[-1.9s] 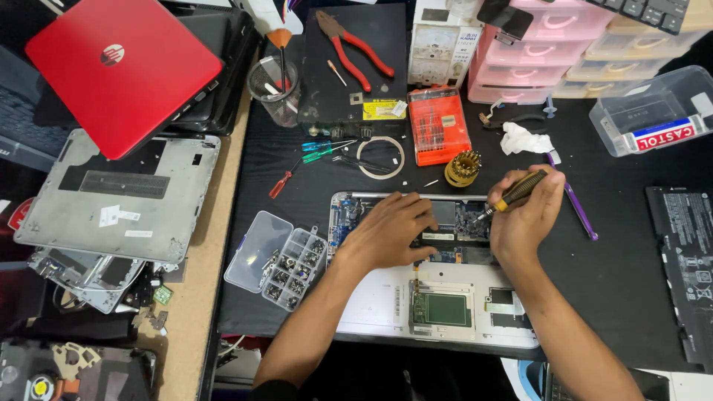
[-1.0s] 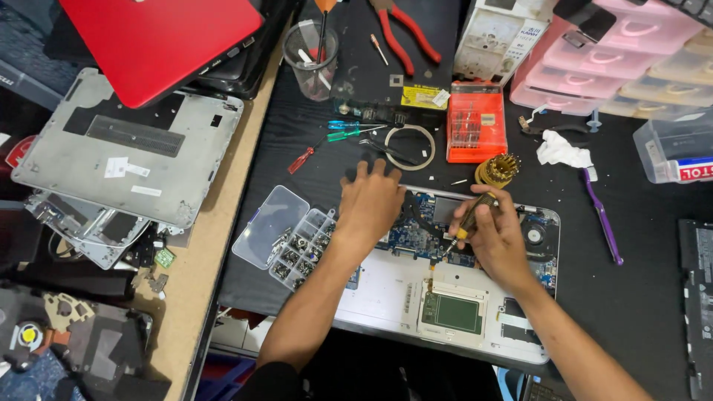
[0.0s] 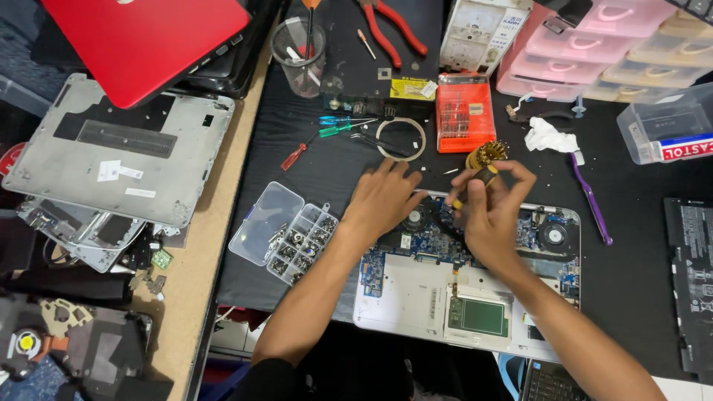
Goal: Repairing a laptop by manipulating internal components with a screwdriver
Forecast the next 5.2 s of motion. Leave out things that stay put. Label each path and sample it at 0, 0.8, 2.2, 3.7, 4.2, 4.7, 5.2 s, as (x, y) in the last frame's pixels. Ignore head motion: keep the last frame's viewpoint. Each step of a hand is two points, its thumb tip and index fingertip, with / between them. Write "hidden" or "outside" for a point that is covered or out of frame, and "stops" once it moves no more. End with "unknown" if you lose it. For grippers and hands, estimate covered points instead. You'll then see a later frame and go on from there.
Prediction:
yellow and black screwdriver: (470, 189) (462, 192) (649, 209) (623, 220) (674, 229) (560, 211) (467, 194)
left hand: (421, 194)/(415, 182) (425, 192)/(417, 185) (511, 245)/(520, 233) (554, 222)/(549, 228) (538, 216)/(548, 209) (432, 185)/(430, 189) (419, 204)/(419, 199)
right hand: (474, 182)/(492, 165) (461, 193)/(476, 176) (631, 224)/(604, 213) (605, 223)/(583, 219) (657, 230)/(650, 216) (554, 204)/(578, 202) (467, 196)/(483, 171)

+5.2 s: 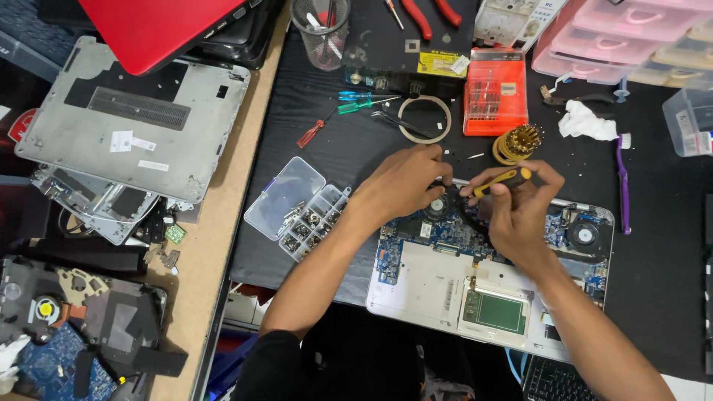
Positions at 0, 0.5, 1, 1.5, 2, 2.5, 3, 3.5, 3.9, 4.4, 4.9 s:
yellow and black screwdriver: (498, 182) (491, 183) (480, 183) (483, 189) (486, 187) (486, 186) (486, 186) stops
thin white tape roll: (424, 119) (424, 119) (424, 119) (426, 122) (446, 131) (428, 90) (413, 72) (405, 60) stops
black tweezers: (402, 123) (402, 123) (402, 123) (402, 123) (402, 123) (402, 123) (402, 123) (402, 123) (402, 123) (459, 148) (459, 123)
left hand: (443, 190)/(442, 184) (451, 192)/(445, 183) (444, 175)/(445, 167) (417, 155)/(426, 142) (428, 148)/(435, 139) (429, 115)/(426, 113) (405, 107)/(418, 91) (408, 92)/(415, 76) (431, 108)/(437, 103) (436, 141)/(433, 135) (438, 128)/(431, 125)
right hand: (498, 184)/(518, 158) (487, 186)/(509, 163) (465, 191)/(492, 167) (465, 194)/(495, 175) (470, 191)/(498, 172) (470, 191)/(498, 172) (472, 190)/(499, 170) (472, 190)/(498, 171) (476, 189)/(502, 169) stops

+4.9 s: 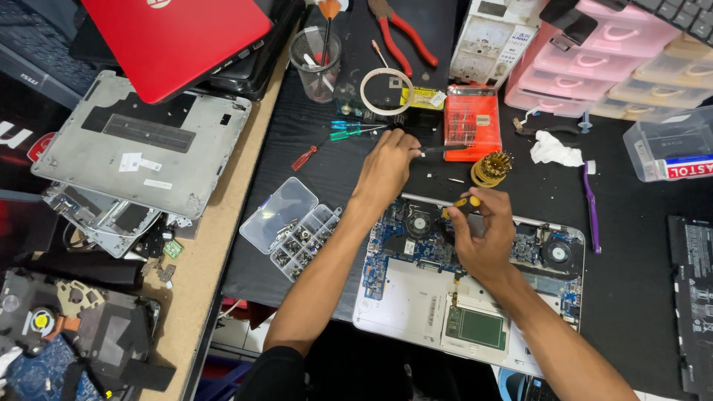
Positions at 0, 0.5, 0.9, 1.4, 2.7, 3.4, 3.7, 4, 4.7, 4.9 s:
yellow and black screwdriver: (466, 203) (467, 203) (466, 202) (462, 205) (465, 201) (466, 200) (464, 198) (464, 200) (446, 207) (449, 204)
black tweezers: (439, 149) (466, 131) (475, 125) stops
red HP laptop: (173, 33) (173, 33) (173, 33) (173, 33) (128, 31) hidden hidden hidden hidden hidden
left hand: (419, 154)/(414, 150) (452, 142)/(449, 138) (455, 136)/(457, 123) (220, 55)/(235, 60) (107, 112)/(86, 88) (15, 292)/(25, 210) (46, 242)/(57, 173) (42, 244)/(48, 205) (385, 202)/(398, 180) (420, 202)/(430, 190)
right hand: (455, 206)/(475, 189) (455, 207)/(474, 189) (454, 208)/(476, 189) (449, 213)/(468, 196) (452, 210)/(471, 190) (451, 209)/(474, 189) (453, 206)/(472, 187) (452, 207)/(472, 188) (448, 211)/(446, 191) (448, 207)/(454, 183)

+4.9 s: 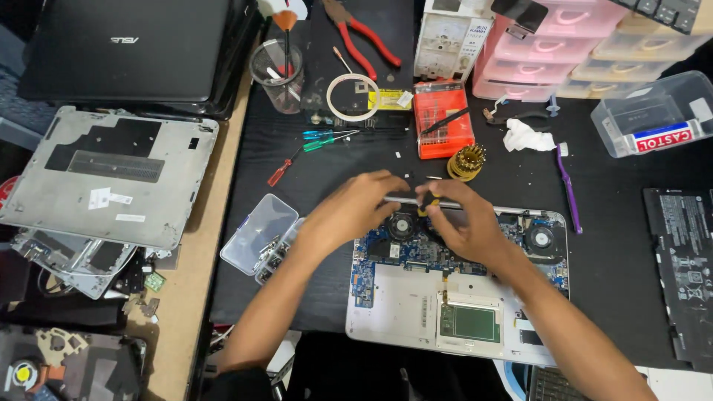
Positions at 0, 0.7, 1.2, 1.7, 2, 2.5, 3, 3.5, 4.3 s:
yellow and black screwdriver: (426, 203) (431, 194) (431, 196) (429, 197) (435, 198) (432, 193) (433, 196) (435, 193) (439, 191)
left hand: (397, 205)/(406, 191) (406, 203)/(410, 199) (409, 213)/(409, 201) (410, 218)/(409, 214) stops
right hand: (425, 206)/(427, 181) (445, 189)/(428, 183) (444, 194)/(433, 181) (447, 188)/(432, 189) (455, 190)/(439, 181) (446, 187)/(434, 181) (453, 185)/(428, 190) (455, 186)/(428, 187) (448, 190)/(441, 175)

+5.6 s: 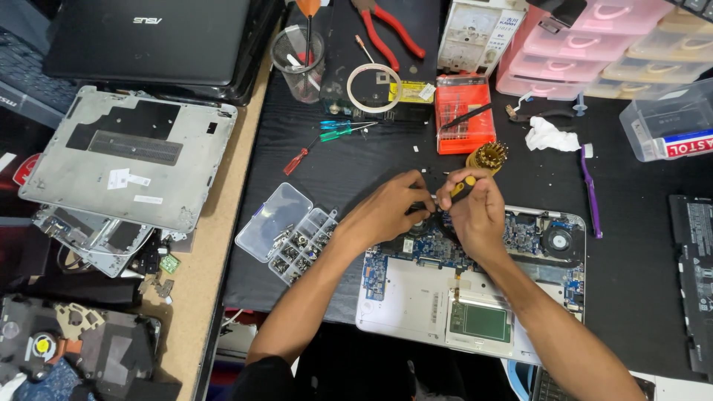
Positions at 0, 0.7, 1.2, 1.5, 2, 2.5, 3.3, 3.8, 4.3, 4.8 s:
yellow and black screwdriver: (461, 188) (485, 183) (485, 183) (488, 181) (490, 181) (485, 182) stops
left hand: (428, 215)/(427, 211) (435, 214)/(434, 209) (426, 211)/(432, 206) (431, 212)/(431, 205) (425, 186)/(417, 185) (409, 169)/(403, 172) (408, 169)/(405, 168) (412, 170)/(406, 170) (419, 169)/(412, 169) (400, 169)/(407, 164)
right hand: (485, 182)/(458, 179) (521, 174)/(492, 167) (523, 174)/(492, 167) (525, 174)/(495, 166) (527, 172)/(497, 164) (522, 172)/(492, 165) (520, 174)/(491, 167) (520, 172)/(491, 166) (518, 173)/(489, 166) (510, 173)/(487, 164)

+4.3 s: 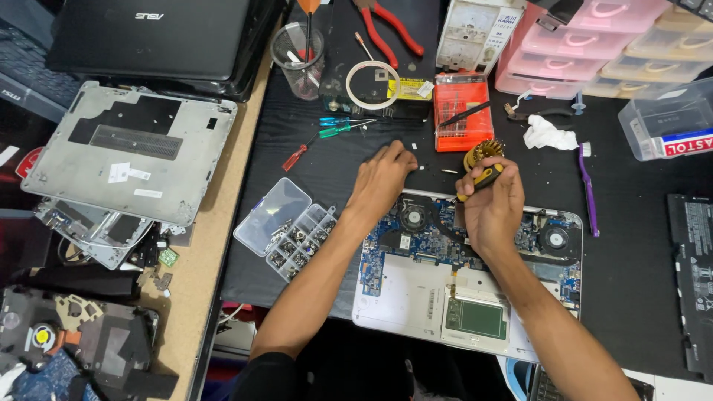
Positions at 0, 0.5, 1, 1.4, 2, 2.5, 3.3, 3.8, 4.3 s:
yellow and black screwdriver: (481, 180) (478, 180) (460, 194) (452, 198) (453, 199) (447, 202) stops
left hand: (417, 166)/(411, 166) (399, 166)/(406, 161) (402, 177)/(410, 171) (407, 186)/(416, 175) (407, 188)/(417, 175) (411, 190)/(421, 178) (414, 192)/(419, 190) stops
right hand: (516, 170)/(487, 163) (507, 170)/(485, 161) (468, 196)/(451, 179) (460, 200)/(443, 186) (461, 201)/(442, 188) (454, 203)/(439, 189) (454, 204)/(452, 195) (457, 201)/(453, 193) (460, 202)/(454, 192)

